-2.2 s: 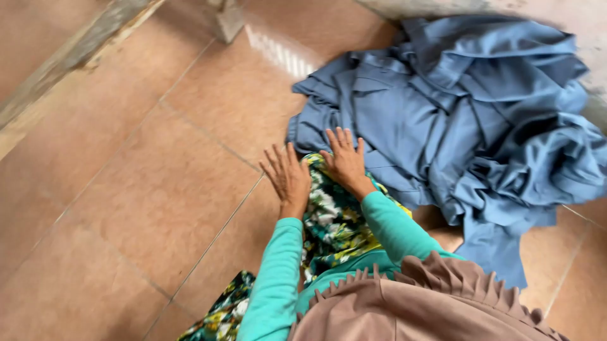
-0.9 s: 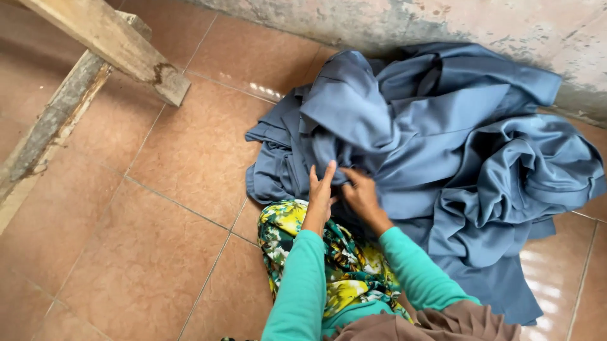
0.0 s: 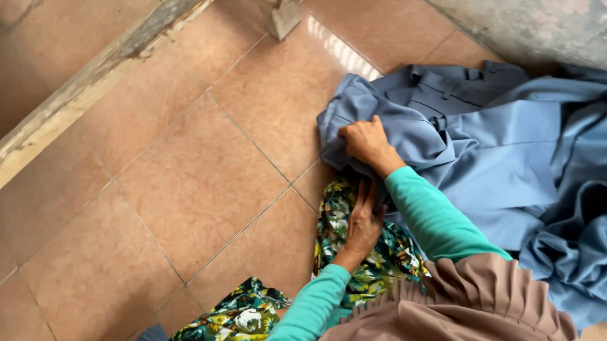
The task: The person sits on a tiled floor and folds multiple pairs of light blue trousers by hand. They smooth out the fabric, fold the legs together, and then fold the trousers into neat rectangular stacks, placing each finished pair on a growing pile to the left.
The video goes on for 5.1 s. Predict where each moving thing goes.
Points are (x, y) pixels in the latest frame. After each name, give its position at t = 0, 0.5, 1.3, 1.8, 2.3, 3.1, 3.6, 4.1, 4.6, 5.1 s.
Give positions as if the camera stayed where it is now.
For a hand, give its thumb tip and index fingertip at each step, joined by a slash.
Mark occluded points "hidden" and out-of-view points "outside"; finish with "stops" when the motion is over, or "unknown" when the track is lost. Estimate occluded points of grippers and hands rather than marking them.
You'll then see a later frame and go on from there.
light blue trousers: (403, 137) (337, 141) (291, 179) (293, 185) (262, 206) (273, 213) (273, 227) (205, 191) (233, 217) (230, 222)
left hand: (384, 205)/(374, 180) (294, 165)/(312, 171) (238, 181)/(243, 185) (247, 186)/(257, 199) (138, 260)/(142, 260) (177, 267)/(183, 276) (164, 270)/(170, 275) (71, 259)/(70, 261) (164, 310)/(157, 313) (196, 250)/(209, 257)
right hand: (350, 142)/(343, 139) (317, 96)/(310, 92) (224, 170)/(218, 170) (212, 177)/(208, 174) (189, 220)/(183, 204) (250, 244)/(230, 247) (308, 282)/(303, 263) (250, 154)/(252, 150) (265, 235)/(269, 238) (255, 256)/(254, 250)

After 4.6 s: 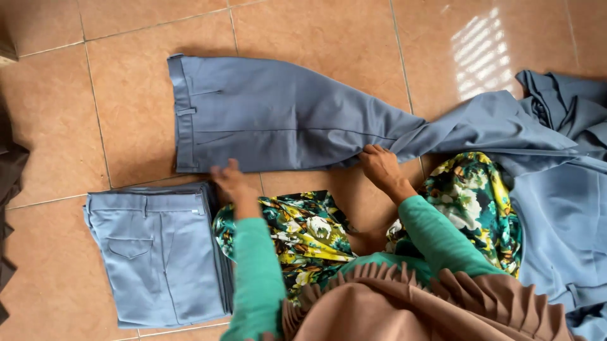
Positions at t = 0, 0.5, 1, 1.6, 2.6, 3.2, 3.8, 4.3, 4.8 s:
light blue trousers: (341, 123) (343, 126) (250, 113) (246, 113) (275, 138) (279, 142) (277, 138) (271, 137) (269, 135)
left hand: (226, 170)/(216, 168) (294, 133)/(290, 147) (163, 102)/(159, 114) (86, 125)/(97, 109) (306, 181)/(297, 160) (305, 180)/(297, 160) (318, 165)/(338, 173) (268, 168)/(264, 169) (271, 173)/(247, 188)
right hand: (362, 158)/(366, 163) (352, 172)/(357, 166) (370, 167)/(378, 164) (430, 115)/(424, 96) (396, 146)/(409, 138) (364, 148)/(373, 121) (393, 118)/(396, 104) (390, 138)/(396, 126) (393, 134)/(400, 124)

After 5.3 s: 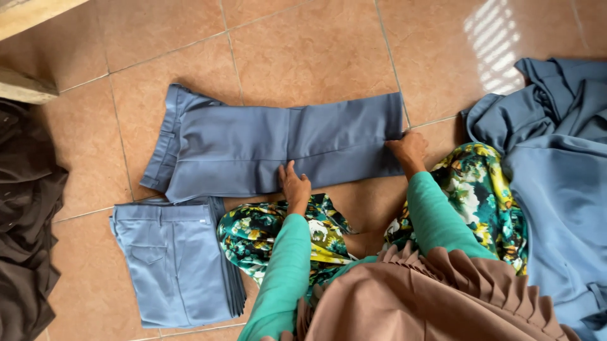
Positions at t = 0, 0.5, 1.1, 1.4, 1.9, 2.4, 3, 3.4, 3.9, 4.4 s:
light blue trousers: (270, 147) (290, 148) (356, 126) (316, 123) (300, 130) (307, 129) (306, 131) (307, 130) (367, 130) (342, 140)
left hand: (301, 175)/(291, 161) (313, 172)/(305, 156) (425, 158)/(425, 134) (358, 134)/(364, 125) (306, 153)/(293, 141) (323, 151)/(316, 132) (313, 132)/(304, 116) (325, 163)/(315, 144) (405, 154)/(408, 153) (304, 153)/(296, 153)
right hand: (385, 143)/(401, 139) (420, 129)/(430, 115) (515, 69)/(520, 49) (376, 108)/(385, 72) (404, 129)/(408, 119) (388, 141)/(391, 122) (433, 101)/(443, 89) (409, 133)/(417, 125) (417, 102)/(434, 65) (365, 154)/(367, 136)

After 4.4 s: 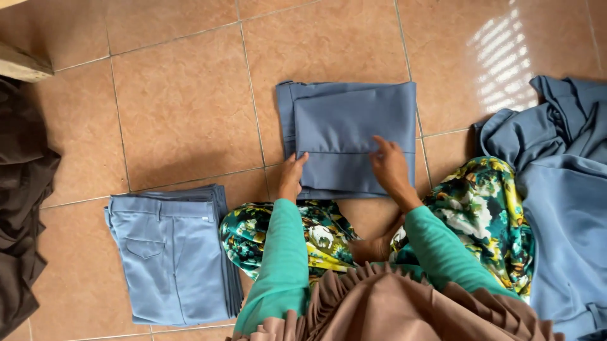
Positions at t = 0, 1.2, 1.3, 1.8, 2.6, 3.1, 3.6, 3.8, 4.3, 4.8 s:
light blue trousers: (348, 139) (332, 144) (315, 149) (342, 131) (343, 138) (345, 136) (313, 141) (206, 163) (166, 253) (167, 257)
left hand: (309, 150)/(300, 149) (309, 168)/(296, 163) (306, 159)/(289, 153) (358, 170)/(360, 183) (355, 193)/(343, 202) (353, 189)/(347, 192) (295, 174)/(291, 177) (203, 206)/(194, 205) (208, 302)/(199, 303) (188, 311)/(153, 333)
right hand: (371, 155)/(374, 137) (373, 199)/(363, 164) (364, 201)/(352, 170) (376, 183)/(387, 171) (392, 112)/(403, 104) (381, 131)/(398, 125) (363, 93)/(373, 80) (254, 76)/(257, 53) (206, 208)/(209, 193) (217, 206)/(217, 182)

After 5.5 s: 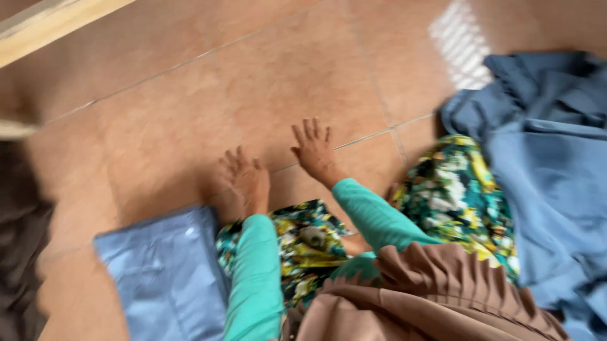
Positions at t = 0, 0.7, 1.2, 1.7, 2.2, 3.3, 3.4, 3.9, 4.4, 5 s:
light blue trousers: (555, 199) (555, 199) (554, 189) outside (517, 154) (510, 100) (496, 112) (467, 143) stops
left hand: (255, 160)/(238, 148) (520, 166)/(529, 140) (519, 214)/(521, 213) (600, 183)/(585, 109) (387, 136)/(377, 132) (369, 29)/(381, 27) (366, 40)/(374, 37) (348, 91)/(353, 74) (365, 173)/(357, 180) (317, 135)/(313, 126)
right hand: (292, 149)/(294, 126) (584, 179)/(603, 164) outside outside outside (449, 57)/(445, 41) (418, 50)/(416, 38) (387, 107)/(382, 94) (379, 89)/(369, 103) (341, 137)/(343, 132)

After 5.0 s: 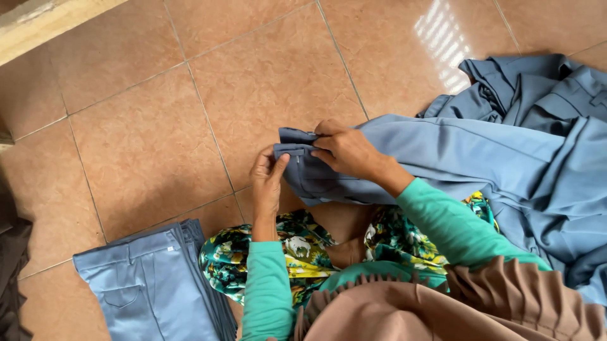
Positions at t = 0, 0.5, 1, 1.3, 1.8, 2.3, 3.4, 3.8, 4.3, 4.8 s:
light blue trousers: (436, 161) (442, 159) (425, 103) (379, 77) (356, 123) (341, 134) (258, 161) (216, 129) (256, 151) (258, 151)
left hand: (287, 153)/(283, 144) (295, 138)/(293, 124) (255, 68)/(258, 46) (207, 126)/(213, 116) (264, 178)/(260, 182) (274, 150)/(288, 154) (246, 160)/(252, 175) (148, 125)/(169, 121) (235, 181)/(237, 193) (248, 188)/(238, 200)
right hand: (313, 153)/(315, 147) (373, 147)/(374, 141) (525, 72)/(520, 68) (423, 103)/(422, 102) (347, 159)/(349, 160) (346, 175)/(343, 173) (341, 187)/(327, 174) (385, 92)/(378, 90) (381, 177)/(373, 164) (377, 155)/(385, 148)

